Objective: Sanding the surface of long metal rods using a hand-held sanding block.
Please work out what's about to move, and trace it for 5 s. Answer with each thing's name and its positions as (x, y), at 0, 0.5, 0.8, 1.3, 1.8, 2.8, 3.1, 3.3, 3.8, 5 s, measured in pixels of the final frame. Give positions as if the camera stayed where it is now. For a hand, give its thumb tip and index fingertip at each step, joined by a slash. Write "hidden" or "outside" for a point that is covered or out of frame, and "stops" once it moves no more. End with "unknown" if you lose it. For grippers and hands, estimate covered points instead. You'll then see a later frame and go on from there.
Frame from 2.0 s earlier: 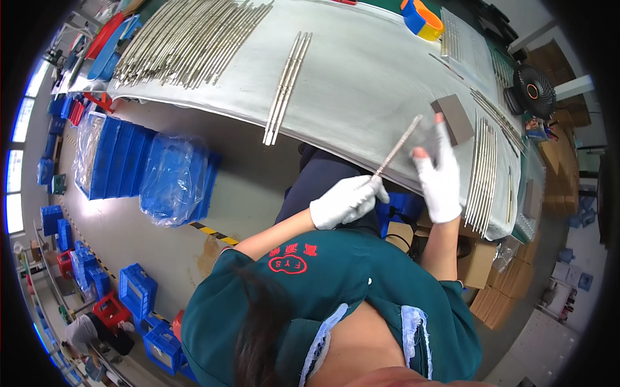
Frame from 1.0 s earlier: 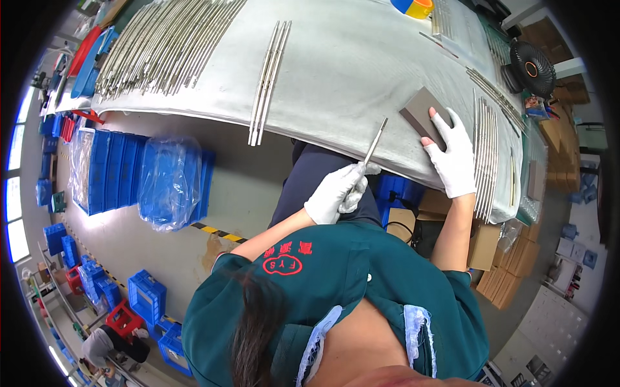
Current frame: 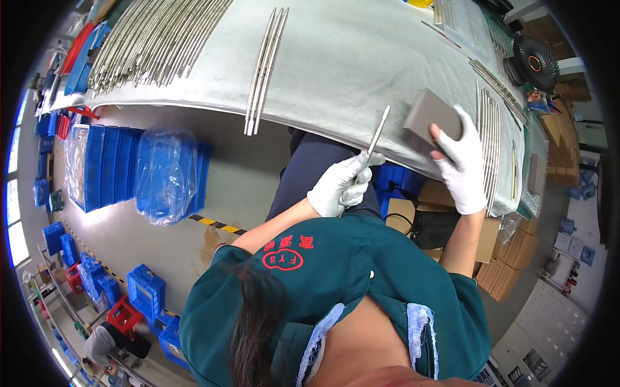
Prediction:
gray sanding block: (432, 120) (385, 104) (431, 118) (400, 117) (427, 106) (372, 99) (423, 122) (369, 104) (378, 103) (397, 114)
left hand: (364, 153)/(380, 163) (363, 153)/(380, 163) (366, 155)/(380, 162) (364, 156)/(378, 161) (347, 177)/(359, 199) (357, 153)/(371, 175) (356, 153)/(374, 174) (358, 152)/(375, 172) (363, 154)/(377, 173) (363, 152)/(380, 174)
right hand: (434, 152)/(430, 124) (396, 131)/(380, 110) (433, 148)/(430, 120) (405, 150)/(399, 124) (420, 128)/(433, 99) (383, 125)/(367, 107) (427, 151)/(416, 129) (381, 133)/(363, 116) (387, 132)/(373, 114) (404, 140)/(393, 126)

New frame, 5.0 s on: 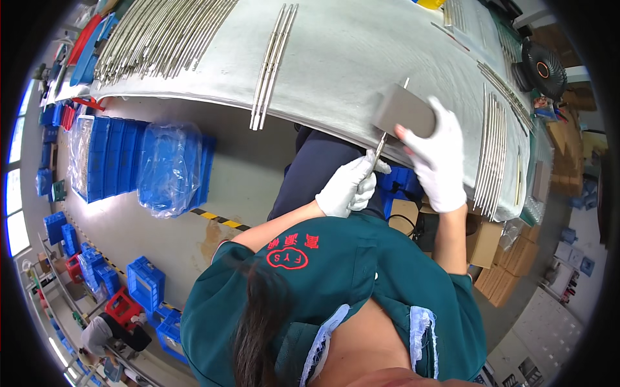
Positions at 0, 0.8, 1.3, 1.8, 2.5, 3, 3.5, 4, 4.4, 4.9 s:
gray sanding block: (405, 114) (435, 129) (406, 111) (409, 117) (439, 125) (392, 118) (450, 111) (448, 110) (443, 112) (449, 113)
long metal rod: (379, 150) (386, 147) (387, 148) (385, 148) (383, 146) (382, 149) (385, 145) (375, 150) (370, 149) (400, 164)
left hand: (370, 151)/(386, 174) (375, 152)/(390, 176) (382, 156)/(394, 177) (375, 155)/(392, 173) (370, 152)/(391, 173) (373, 154)/(387, 170) (376, 159)/(387, 173) (353, 164)/(368, 182) (353, 161)/(351, 185) (375, 166)/(376, 192)
right hand: (411, 141)/(400, 126) (437, 157)/(428, 137) (415, 137)/(401, 121) (414, 147)/(404, 129) (441, 155)/(434, 132) (397, 147)/(385, 131) (442, 141)/(450, 113) (442, 135)/(450, 109) (432, 136)/(444, 107) (373, 186)/(360, 174)

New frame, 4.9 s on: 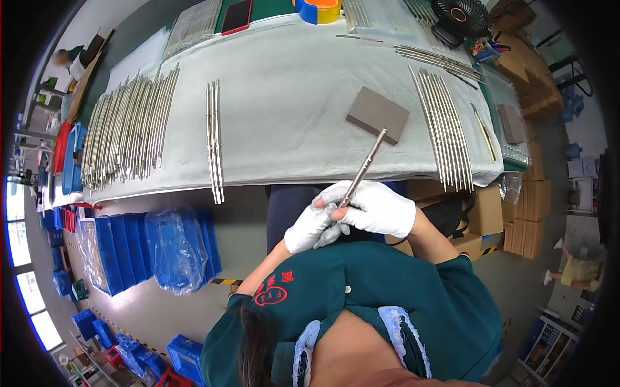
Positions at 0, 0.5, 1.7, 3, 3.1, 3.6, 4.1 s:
gray sanding block: (378, 115) (378, 115) (378, 115) (378, 115) (371, 111) (368, 126) (316, 135)
long metal rod: (356, 182) (483, 122) hidden hidden hidden hidden hidden
long metal rod: (219, 141) (219, 141) (222, 140) (319, 180) (319, 188) (324, 188) (326, 186)
left hand: (334, 194)/(348, 215) (303, 181)/(326, 196) (220, 181)/(257, 183) (319, 186)/(337, 206) (320, 192)/(336, 213) (321, 188)/(342, 205) (326, 189)/(351, 202)
right hand: (332, 214)/(323, 206) (478, 123)/(483, 119) (326, 173)/(314, 152) (340, 150)/(346, 113) (369, 128)/(377, 87) (377, 145)/(380, 106) (342, 153)/(316, 141)

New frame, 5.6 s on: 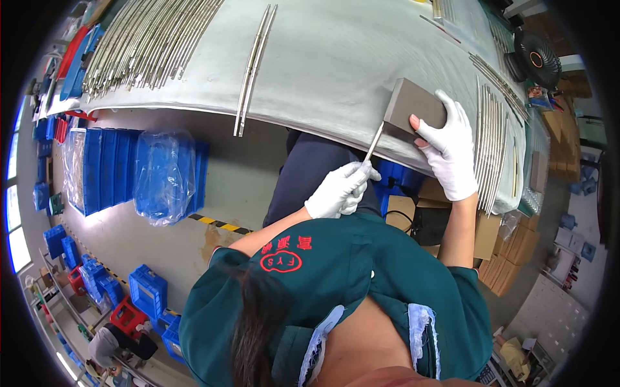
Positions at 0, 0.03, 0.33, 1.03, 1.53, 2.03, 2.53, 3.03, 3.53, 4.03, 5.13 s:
gray sanding block: (415, 109) (414, 109) (423, 112) (414, 110) (384, 100) (399, 104) (386, 100) (382, 101) (434, 119) (433, 119) (435, 92)
left hand: (368, 163)/(375, 179) (369, 163)/(376, 179) (366, 160)/(373, 176) (370, 161)/(381, 175) (371, 161)/(380, 177) (355, 154)/(367, 181) (367, 159)/(370, 177) (368, 162)/(373, 176) (349, 165)/(366, 196) (359, 161)/(368, 177) (358, 160)/(372, 169)
right hand: (416, 136)/(405, 115) (420, 136)/(409, 115) (433, 140)/(420, 118) (421, 136)/(409, 118) (396, 128)/(380, 108) (405, 135)/(395, 113) (397, 130)/(383, 110) (389, 131)/(377, 110) (431, 143)/(439, 116) (432, 144)/(439, 115) (433, 111)/(439, 85)

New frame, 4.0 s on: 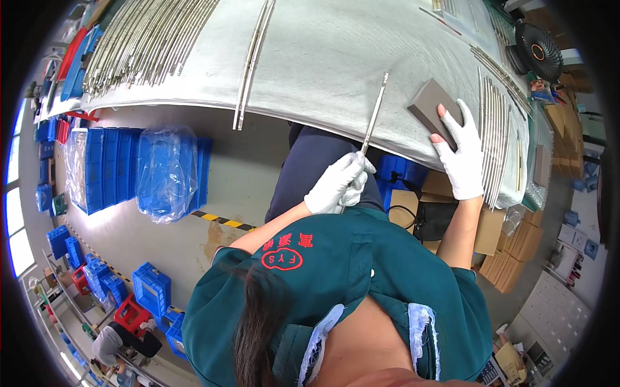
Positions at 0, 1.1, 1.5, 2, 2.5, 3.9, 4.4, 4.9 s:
gray sanding block: (435, 110) (436, 83) (434, 87) (431, 92) stops
long metal rod: (366, 141) (367, 140) (362, 130) (365, 140) (451, 162) hidden hidden hidden
long metal rod: (255, 62) (255, 62) (255, 62) (255, 62) (255, 62) (300, 90) (448, 146) (361, 147)
left hand: (360, 154)/(370, 170) (360, 152)/(374, 162) (355, 140)/(375, 155) (359, 150)/(376, 160) (385, 187)/(385, 195) (333, 134)/(342, 165) (364, 162)/(363, 142) (352, 154)/(363, 177)
right hand: (434, 137)/(440, 107) (434, 103)/(440, 77) unknown

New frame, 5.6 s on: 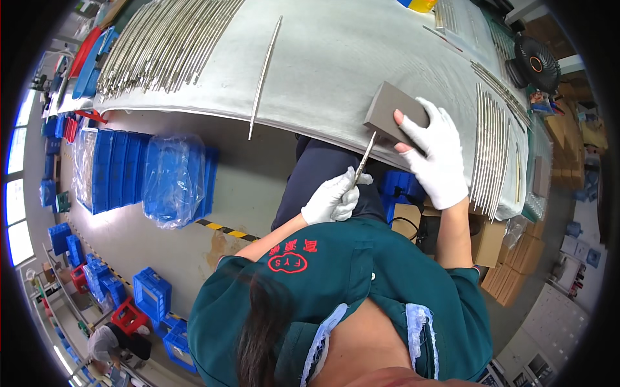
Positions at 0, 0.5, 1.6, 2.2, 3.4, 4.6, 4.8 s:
gray sanding block: (396, 114) (429, 98) (406, 107) (442, 118) (404, 108) (400, 113) (434, 93)
left hand: (348, 167)/(370, 183) (356, 165)/(375, 182) (367, 160)/(385, 172) (367, 160)/(383, 172) (358, 162)/(381, 164) stops
right hand: (399, 144)/(398, 114) (426, 119)/(433, 91) (415, 133)/(403, 114) (444, 146)/(439, 121) (412, 134)/(400, 116) (405, 145)/(402, 118) (431, 119)/(437, 92)

